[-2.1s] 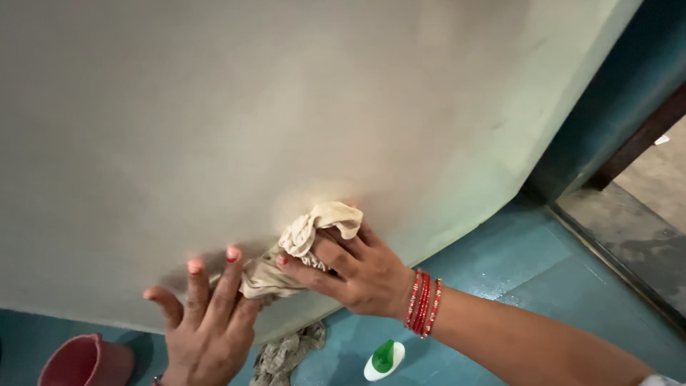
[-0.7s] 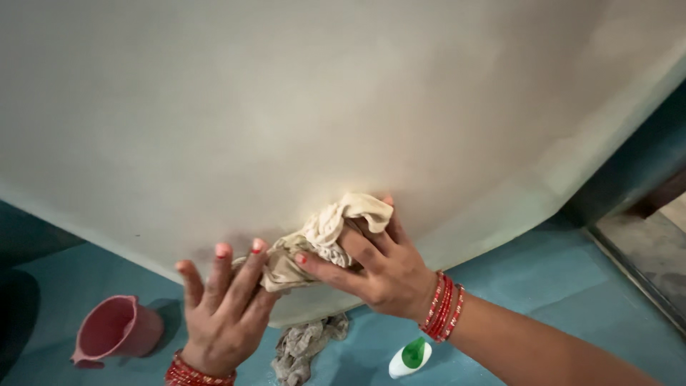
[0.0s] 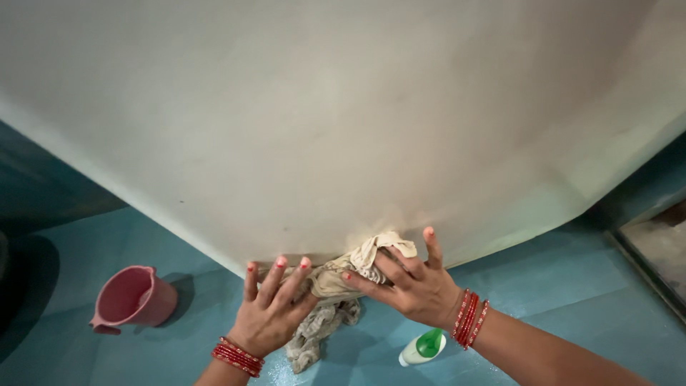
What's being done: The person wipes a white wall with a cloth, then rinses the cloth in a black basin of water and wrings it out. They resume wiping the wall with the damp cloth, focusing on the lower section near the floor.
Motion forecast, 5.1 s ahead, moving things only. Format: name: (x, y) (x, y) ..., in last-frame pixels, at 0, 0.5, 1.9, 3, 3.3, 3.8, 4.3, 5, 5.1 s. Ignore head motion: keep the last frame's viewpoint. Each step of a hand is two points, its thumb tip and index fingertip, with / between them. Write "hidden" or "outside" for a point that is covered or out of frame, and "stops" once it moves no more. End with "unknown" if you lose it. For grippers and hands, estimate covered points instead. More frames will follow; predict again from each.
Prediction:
cream cloth: (356, 266) (306, 254) (282, 272) (300, 293) (301, 296) (309, 305) (304, 301) (312, 312) (311, 311)
left hand: (311, 301)/(317, 290) (260, 272)/(246, 283) (286, 300)/(288, 288) (289, 322)/(297, 308) (291, 326)/(298, 316) (295, 336)/(302, 325) (299, 331)/(303, 318) (300, 337)/(303, 329) (301, 338)/(306, 327)
right hand: (372, 276)/(343, 275) (341, 258)/(350, 247) (331, 279)/(299, 274) (335, 309)/(318, 296) (338, 314)/(320, 300) (338, 326)/(328, 309) (338, 319)/(325, 307) (337, 333)/(334, 321) (335, 335)/(331, 323)

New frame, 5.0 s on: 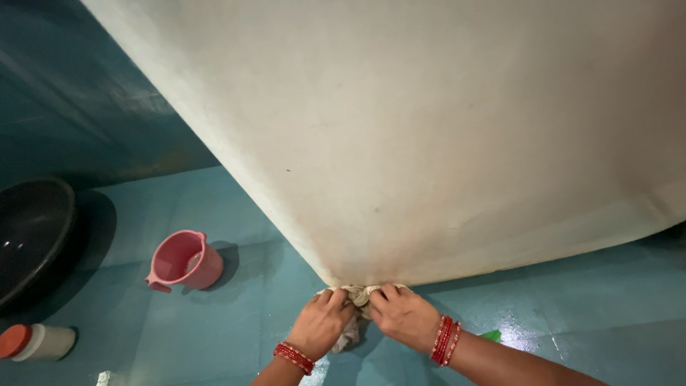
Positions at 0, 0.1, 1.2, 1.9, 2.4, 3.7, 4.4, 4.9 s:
cream cloth: (358, 295) (358, 294) (376, 275) (372, 225) (374, 249) (429, 232) (390, 222) (389, 182)
left hand: (344, 318)/(347, 311) (346, 319)/(351, 309) (359, 300)/(367, 284) (353, 258)/(348, 247) (356, 273)/(358, 260) (403, 253)/(414, 250) (363, 256)/(369, 245) (341, 208)/(347, 194)
right hand: (382, 319)/(380, 306) (381, 320)/(378, 309) (410, 292)/(394, 277) (415, 245)/(394, 233) (414, 268)/(396, 252) (472, 253)/(460, 242) (422, 246)/(408, 232) (432, 213)/(417, 200)

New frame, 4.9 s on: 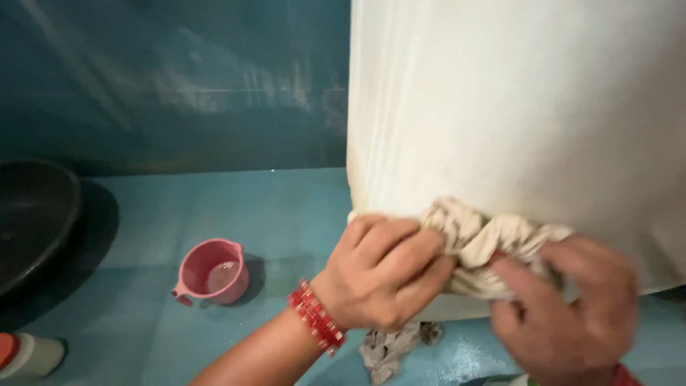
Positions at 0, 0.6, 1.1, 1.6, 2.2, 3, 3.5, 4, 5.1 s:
cream cloth: (482, 244) (431, 282) (396, 293) (394, 303) (395, 301) (395, 313) (393, 319) (388, 317) (327, 336)
left hand: (429, 267)/(445, 254) (398, 287)/(405, 280) (370, 305)/(378, 296) (366, 315)/(374, 304) (372, 313)/(377, 301) (367, 329)/(378, 317) (368, 333)/(368, 330) (364, 323)/(370, 314) (317, 358)/(343, 316)
right hand: (515, 284)/(506, 269) (463, 310)/(449, 298) (421, 319)/(405, 307) (417, 329)/(403, 311) (422, 323)/(411, 312) (420, 335)/(410, 319) (414, 342)/(405, 327) (409, 339)/(400, 324) (346, 340)/(338, 321)

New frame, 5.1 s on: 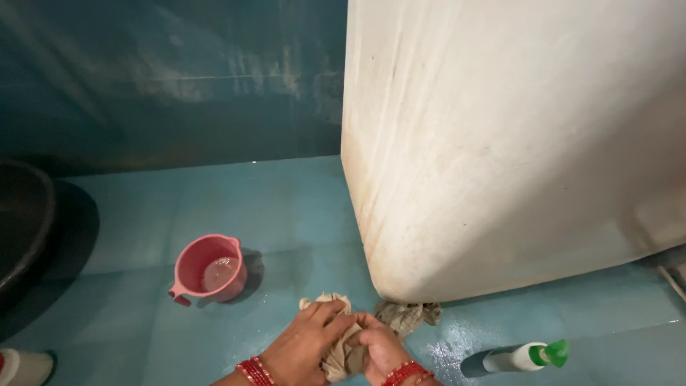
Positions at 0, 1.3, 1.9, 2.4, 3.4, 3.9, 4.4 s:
cream cloth: (338, 338) (343, 321) (338, 322) (336, 321) (300, 299) (292, 294) (294, 289)
grey-beige rag: (407, 316) (399, 321) (391, 336) (385, 342) (376, 344) (375, 345) (233, 375)
left hand: (333, 363)/(357, 315) (361, 344)/(371, 338) (352, 345)/(364, 336) (354, 343)/(363, 337) (328, 323)/(329, 315) (316, 316)/(319, 307) outside/(307, 308)
right hand: (355, 339)/(345, 319) (387, 335)/(391, 312) (388, 356)/(385, 337) (381, 366)/(378, 342) (376, 365)/(383, 345) (385, 362)/(386, 345) (333, 341)/(333, 330)

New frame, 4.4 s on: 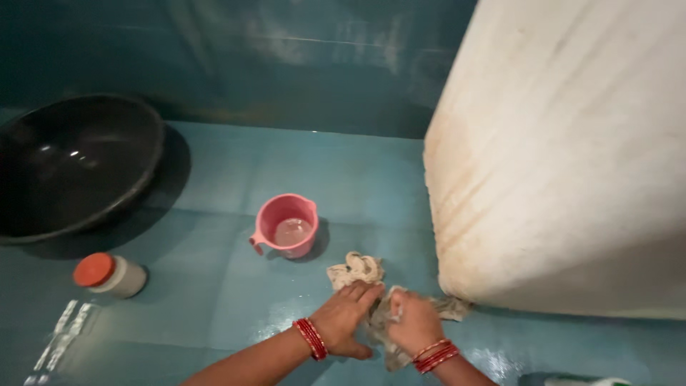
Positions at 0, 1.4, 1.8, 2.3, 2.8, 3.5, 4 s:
grey-beige rag: (399, 322) (154, 186) (167, 179) (171, 180) (175, 188) (203, 230) (225, 256)
black basin: (71, 167) (71, 167) (72, 164) (63, 177) (88, 186) (133, 207) (149, 229)
left hand: (370, 358)/(380, 285) (125, 194)/(117, 184) (146, 189)/(142, 184) (155, 188)/(147, 181) (167, 198)/(162, 193) (196, 239)/(197, 238) (216, 259)/(219, 257)
right hand: (396, 321)/(397, 312) (173, 185)/(174, 171) (171, 184)/(163, 158) (177, 188)/(170, 163) (180, 189)/(168, 168) (199, 220)/(187, 200) (209, 237)/(198, 219)

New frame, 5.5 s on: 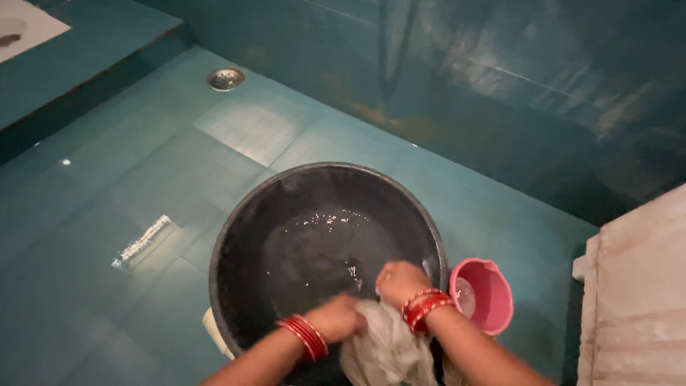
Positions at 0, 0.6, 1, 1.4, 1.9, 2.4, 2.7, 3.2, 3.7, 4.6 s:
grey-beige rag: (386, 345) (332, 263) (338, 266) (349, 312) (348, 274) (355, 275) (362, 284) (382, 264) (391, 260) (391, 254)
left hand: (364, 327)/(364, 328) (350, 281)/(334, 246) (349, 293)/(340, 257) (350, 295)/(341, 304) (354, 302)/(345, 263) (350, 282)/(346, 272) (357, 246)/(355, 263) (383, 270)/(373, 262) (395, 254)/(401, 233) (396, 233)/(382, 246)
right hand: (386, 279)/(378, 283) (344, 291)/(335, 251) (357, 302)/(350, 265) (365, 309)/(352, 299) (356, 306)/(352, 267) (346, 309)/(362, 264) (368, 261)/(362, 262) (405, 246)/(385, 242) (400, 239)/(380, 240) (396, 243)/(389, 252)

